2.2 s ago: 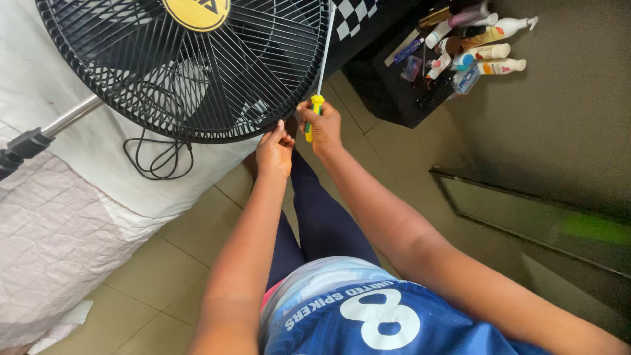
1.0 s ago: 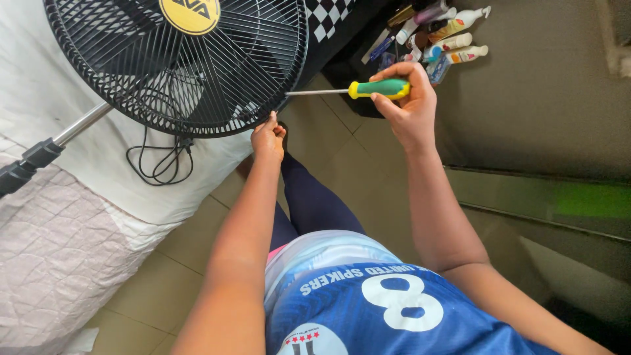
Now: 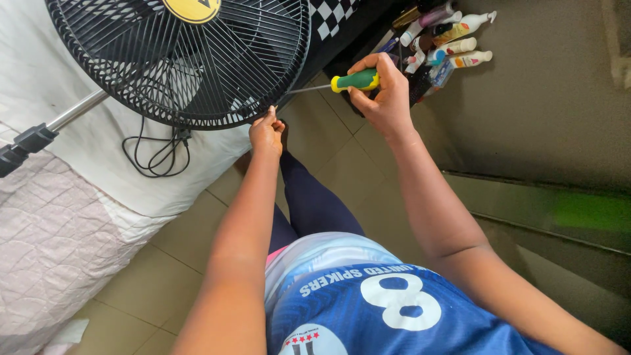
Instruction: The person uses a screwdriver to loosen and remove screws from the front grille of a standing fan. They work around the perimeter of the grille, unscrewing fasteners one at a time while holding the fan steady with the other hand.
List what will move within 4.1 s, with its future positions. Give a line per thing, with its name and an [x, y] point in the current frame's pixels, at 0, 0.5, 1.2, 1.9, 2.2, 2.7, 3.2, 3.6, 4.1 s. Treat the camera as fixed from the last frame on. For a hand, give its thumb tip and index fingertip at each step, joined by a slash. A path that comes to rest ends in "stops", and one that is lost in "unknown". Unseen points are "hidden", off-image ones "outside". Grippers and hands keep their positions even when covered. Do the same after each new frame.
yellow and green screwdriver: [336, 85] [313, 70] [289, 79] [297, 65] [297, 70] [301, 87] [309, 77] [319, 71] [309, 87]
right hand: [350, 86]/[359, 71] [317, 75]/[320, 42] [290, 88]/[279, 61] [287, 86]/[304, 49] [298, 84]/[316, 46] [310, 86]/[287, 76] [310, 83]/[309, 53] [322, 69]/[352, 47] [318, 97]/[305, 78]

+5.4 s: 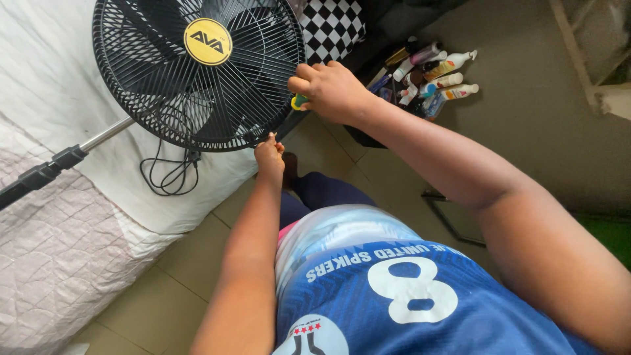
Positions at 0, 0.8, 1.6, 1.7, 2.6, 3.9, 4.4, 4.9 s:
yellow and green screwdriver: [298, 102] [303, 103] [304, 107] [303, 109] [351, 113] [273, 158] [252, 144] [231, 141]
left hand: [271, 132]/[275, 136] [270, 132]/[274, 138] [269, 133]/[273, 137] [270, 133]/[274, 137] [268, 132]/[274, 136] [248, 165]/[269, 155] [222, 159]/[228, 157] [221, 144]/[220, 144]
right hand: [299, 111]/[293, 87] [300, 117]/[294, 85] [305, 109]/[309, 95] [306, 110]/[312, 99] [361, 111]/[359, 122] [267, 168]/[273, 170] [245, 154]/[245, 157] [225, 145]/[232, 144]

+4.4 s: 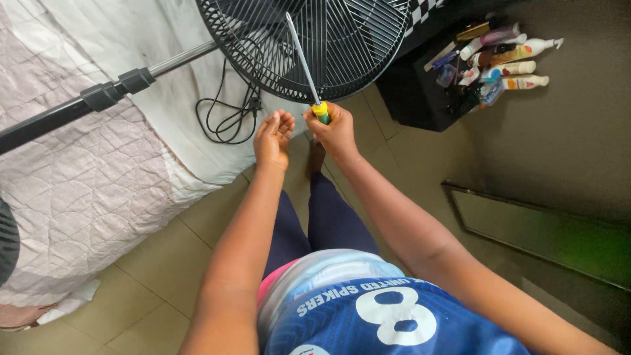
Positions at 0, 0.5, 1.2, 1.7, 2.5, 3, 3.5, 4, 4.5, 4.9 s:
yellow and green screwdriver: [318, 106] [293, 98] [295, 96] [294, 97] [294, 96] [323, 101] [335, 114] [329, 113] stops
left hand: [275, 114]/[279, 112] [275, 96]/[272, 95] [284, 103]/[277, 101] [283, 102]/[279, 102] [284, 102]/[281, 101] [282, 103]/[280, 101] [276, 102]/[274, 101] stops
right hand: [308, 116]/[308, 119] [286, 101]/[293, 101] [286, 98]/[290, 99] [285, 99]/[290, 100] [287, 99]/[299, 103] [322, 119]/[327, 103] [347, 124]/[351, 111] [341, 122]/[345, 110] [339, 121]/[341, 109] [340, 116]/[344, 107]

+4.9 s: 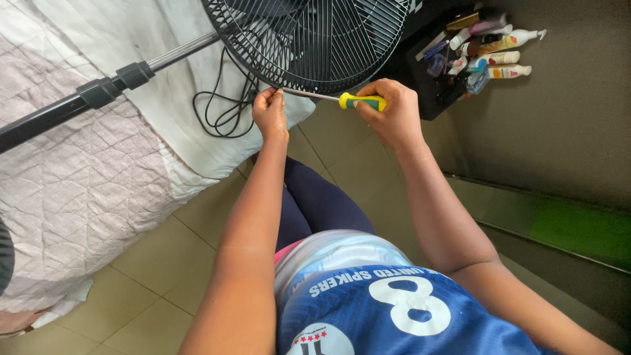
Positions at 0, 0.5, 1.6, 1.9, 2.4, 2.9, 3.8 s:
yellow and green screwdriver: [345, 101] [344, 97] [322, 89] [320, 96] [327, 88] stops
right hand: [357, 104]/[361, 95] [349, 94]/[358, 90] [303, 94]/[324, 84] [298, 94]/[318, 87] [328, 98]/[323, 74] [330, 108]/[318, 73] [328, 113]/[320, 77]

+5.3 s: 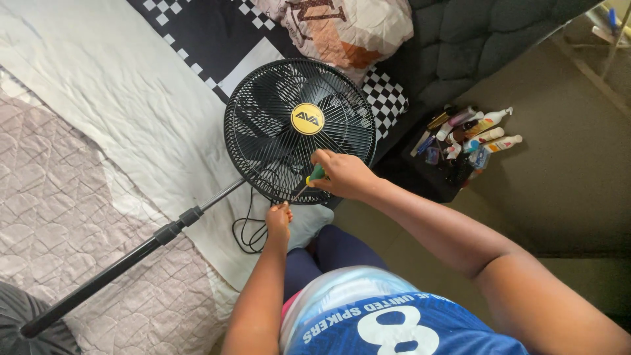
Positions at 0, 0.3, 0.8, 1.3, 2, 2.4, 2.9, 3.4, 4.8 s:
yellow and green screwdriver: [313, 178] [311, 182] [308, 182] [310, 184] [300, 181] [308, 177] [308, 176] [303, 176] [306, 181]
left hand: [287, 200]/[288, 204] [286, 201]/[288, 205] [290, 204]/[290, 203] [258, 192]/[270, 189] [269, 189]/[275, 195] stops
right hand: [316, 189]/[309, 163] [315, 192]/[310, 163] [313, 187]/[312, 168] [315, 189]/[314, 169] [304, 189]/[299, 171] [309, 189]/[301, 163] [307, 191]/[299, 166] [305, 185]/[301, 160] [304, 191]/[296, 167]

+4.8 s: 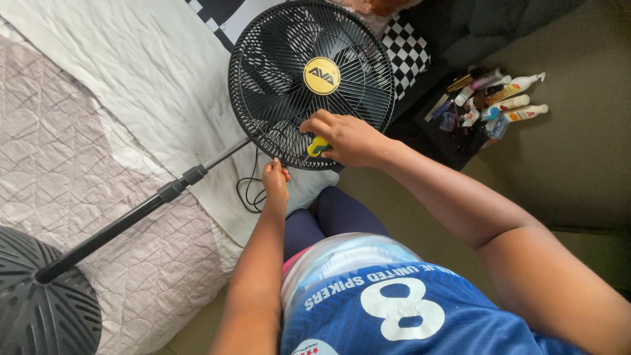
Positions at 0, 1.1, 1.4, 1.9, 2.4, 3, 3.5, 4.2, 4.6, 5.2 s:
yellow and green screwdriver: [315, 148] [313, 155] [311, 153] [313, 147] [329, 122] [288, 113] [273, 117] [276, 102] [279, 96] [285, 96]
left hand: [276, 158]/[282, 162] [293, 162]/[296, 168] [294, 161]/[296, 167] [295, 161]/[298, 166] [286, 159]/[288, 164] [234, 125]/[256, 113] [244, 124]/[258, 112] [265, 120]/[263, 116] [254, 116]/[251, 116] [256, 115]/[253, 115]
right hand: [313, 159]/[306, 131] [322, 168]/[319, 147] [307, 165]/[326, 147] [302, 152]/[323, 146] [342, 108]/[342, 106] [280, 132]/[281, 123] [267, 127]/[274, 121] [266, 110]/[267, 111] [268, 104]/[273, 105] [273, 102]/[277, 103]

